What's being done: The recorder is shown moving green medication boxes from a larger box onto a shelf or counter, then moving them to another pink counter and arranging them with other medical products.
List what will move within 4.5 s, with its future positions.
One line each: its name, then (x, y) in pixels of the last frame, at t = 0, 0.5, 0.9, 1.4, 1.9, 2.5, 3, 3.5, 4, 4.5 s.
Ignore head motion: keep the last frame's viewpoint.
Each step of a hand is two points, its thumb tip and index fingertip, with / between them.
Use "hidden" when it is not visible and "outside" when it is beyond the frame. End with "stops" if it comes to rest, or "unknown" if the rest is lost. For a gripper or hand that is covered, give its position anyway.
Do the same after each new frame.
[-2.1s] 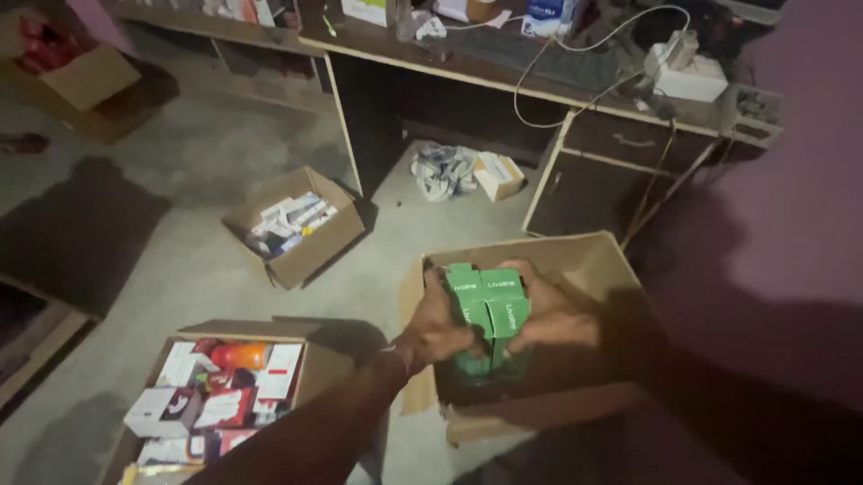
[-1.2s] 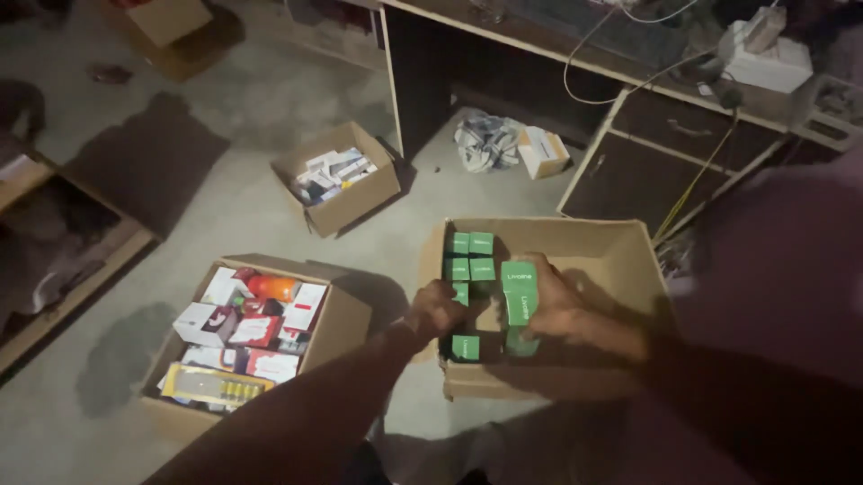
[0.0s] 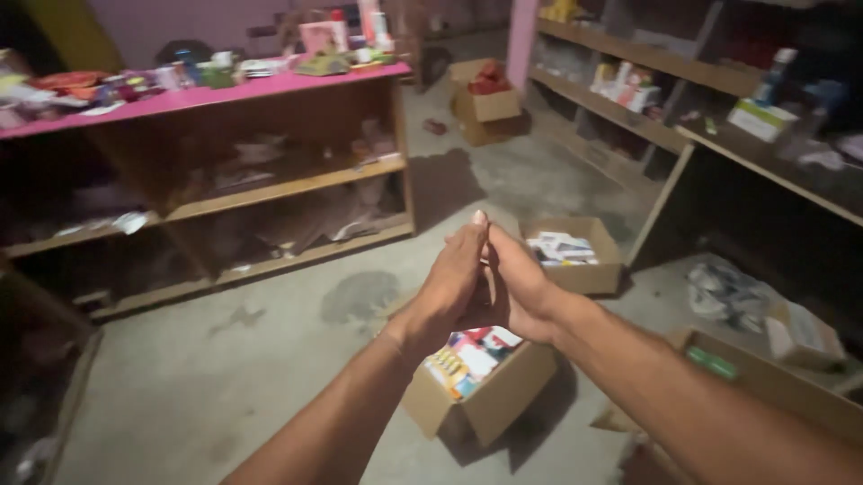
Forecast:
left hand: (475, 221)/(495, 250) (38, 275)/(149, 275) outside outside outside outside outside outside outside outside
right hand: (480, 221)/(443, 251) (51, 269)/(23, 306) outside outside outside outside outside outside outside outside

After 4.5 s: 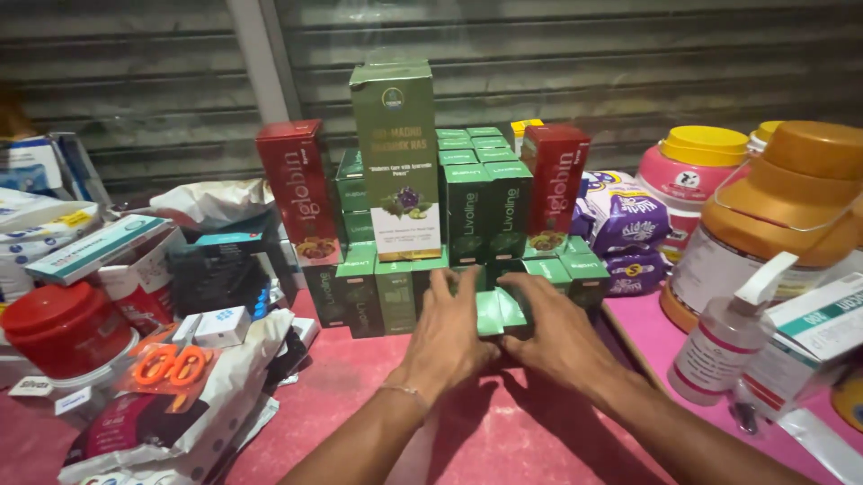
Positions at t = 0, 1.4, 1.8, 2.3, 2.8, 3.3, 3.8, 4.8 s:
pair of green Livoline boxes: (498, 321) (484, 296) (483, 296) (475, 314) (473, 320) (468, 314) (473, 320) (482, 316)
left hand: (492, 349)/(473, 262) (485, 293)/(478, 244) (487, 295)/(477, 251) (485, 304)/(482, 267) (483, 314)/(470, 268) (478, 309)/(463, 259) (479, 314)/(465, 269) (475, 325)/(473, 278)
right hand: (505, 340)/(503, 279) (471, 322)/(485, 238) (474, 325)/(485, 240) (472, 327)/(462, 257) (479, 329)/(470, 260) (475, 325)/(467, 259) (472, 334)/(467, 265) (472, 343)/(472, 268)

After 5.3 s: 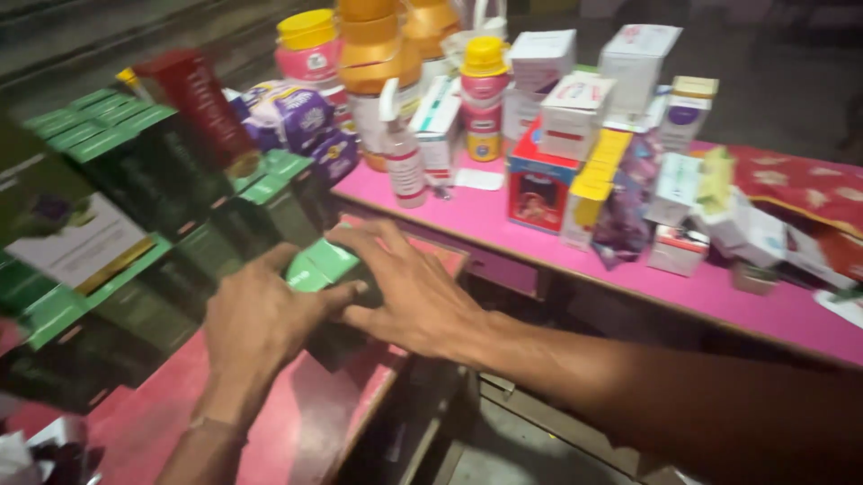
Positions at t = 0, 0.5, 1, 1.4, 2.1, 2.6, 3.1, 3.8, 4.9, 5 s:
pair of green Livoline boxes: (330, 290) (707, 351) outside outside outside outside hidden outside outside outside
left hand: (355, 292)/(292, 255) (713, 359)/(641, 285) outside outside outside unknown
right hand: (340, 318)/(335, 235) (706, 384)/(701, 278) outside outside outside outside outside outside outside outside

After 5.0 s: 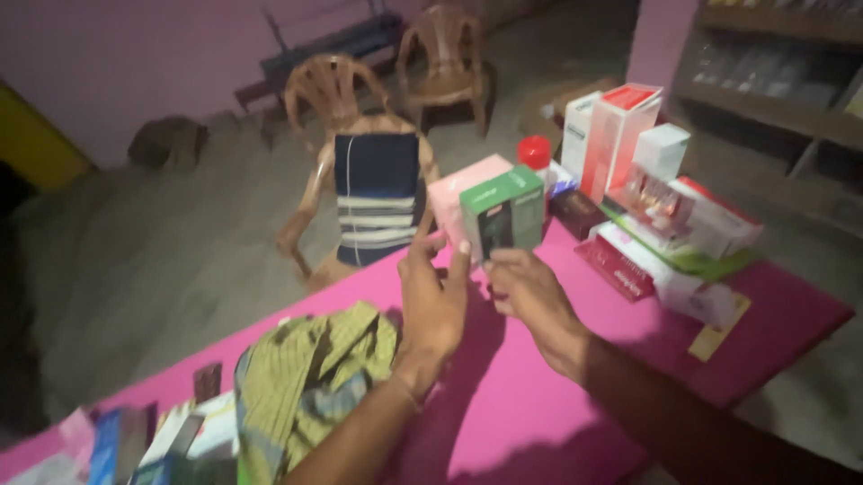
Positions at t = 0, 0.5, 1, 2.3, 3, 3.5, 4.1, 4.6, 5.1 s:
left hand: (467, 251)/(434, 240) (194, 412)/(221, 392) outside unknown
right hand: (489, 271)/(486, 265) (223, 411)/(201, 414) outside unknown

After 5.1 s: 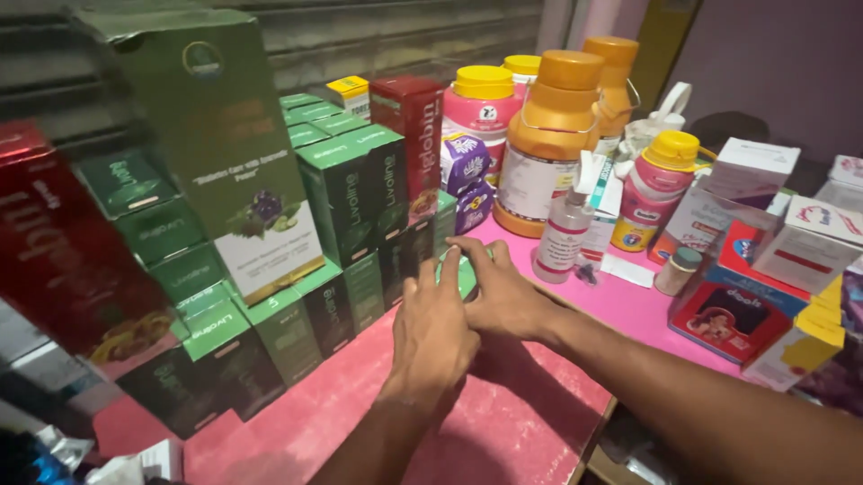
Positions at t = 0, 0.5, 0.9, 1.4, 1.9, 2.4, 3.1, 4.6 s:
pair of green Livoline boxes: (461, 283) (461, 283) (461, 282) (464, 290) (463, 268) (466, 264) (465, 266) (453, 283)
red Iglobin syrup box: (409, 145) (409, 145) (409, 145) (409, 145) (409, 145) (417, 148) (513, 186) (650, 266)
left hand: (459, 335)/(453, 249) (458, 323)/(455, 251) (458, 317)/(454, 251) (457, 326)/(452, 264) (486, 294)/(431, 248) (458, 289)/(447, 274) (457, 290)/(449, 239) (462, 301)/(451, 253)
right hand: (444, 313)/(453, 235) (444, 312)/(456, 236) (448, 304)/(453, 234) (454, 320)/(446, 244) (442, 175)/(464, 139) (388, 122)/(419, 94) (513, 161)/(547, 125) (472, 314)/(469, 264)

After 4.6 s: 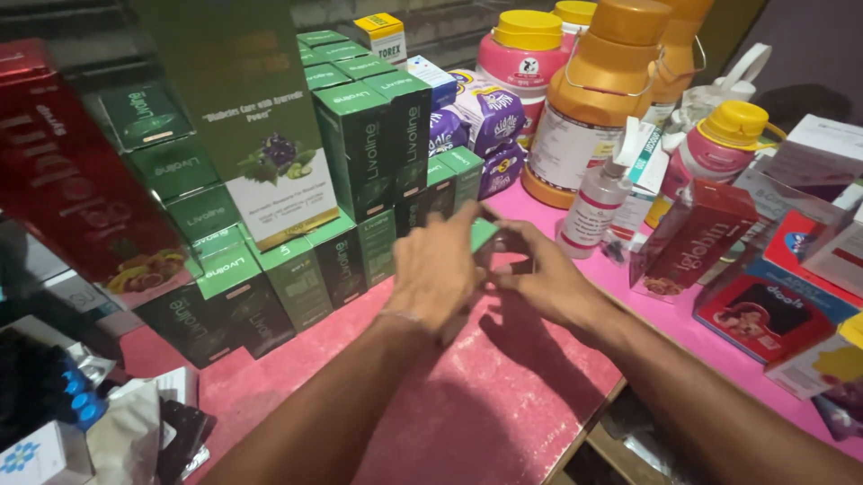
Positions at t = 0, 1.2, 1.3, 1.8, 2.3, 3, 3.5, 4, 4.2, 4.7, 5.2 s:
pair of green Livoline boxes: (477, 245) (447, 248) (443, 250) (444, 249) (444, 249) (429, 289) (432, 300) (510, 351) (631, 430) outside hidden
green Livoline boxes: (456, 179) (456, 181) (457, 187) (477, 204) (509, 245) (489, 307) (487, 331) (626, 430) outside hidden hidden
left hand: (486, 264)/(478, 213) (450, 279)/(438, 215) (450, 278)/(437, 216) (449, 282)/(435, 213) (464, 265)/(437, 207) (462, 245)/(435, 203) (466, 278)/(434, 213) (552, 327)/(528, 261) (682, 422)/(649, 331) outside unknown
right hand: (495, 279)/(496, 226) (447, 229)/(447, 167) (443, 231)/(450, 175) (445, 230)/(467, 172) (500, 257)/(517, 200) (471, 324)/(477, 215) (473, 333)/(477, 234) (552, 405)/(576, 289) outside/(721, 396) outside unknown

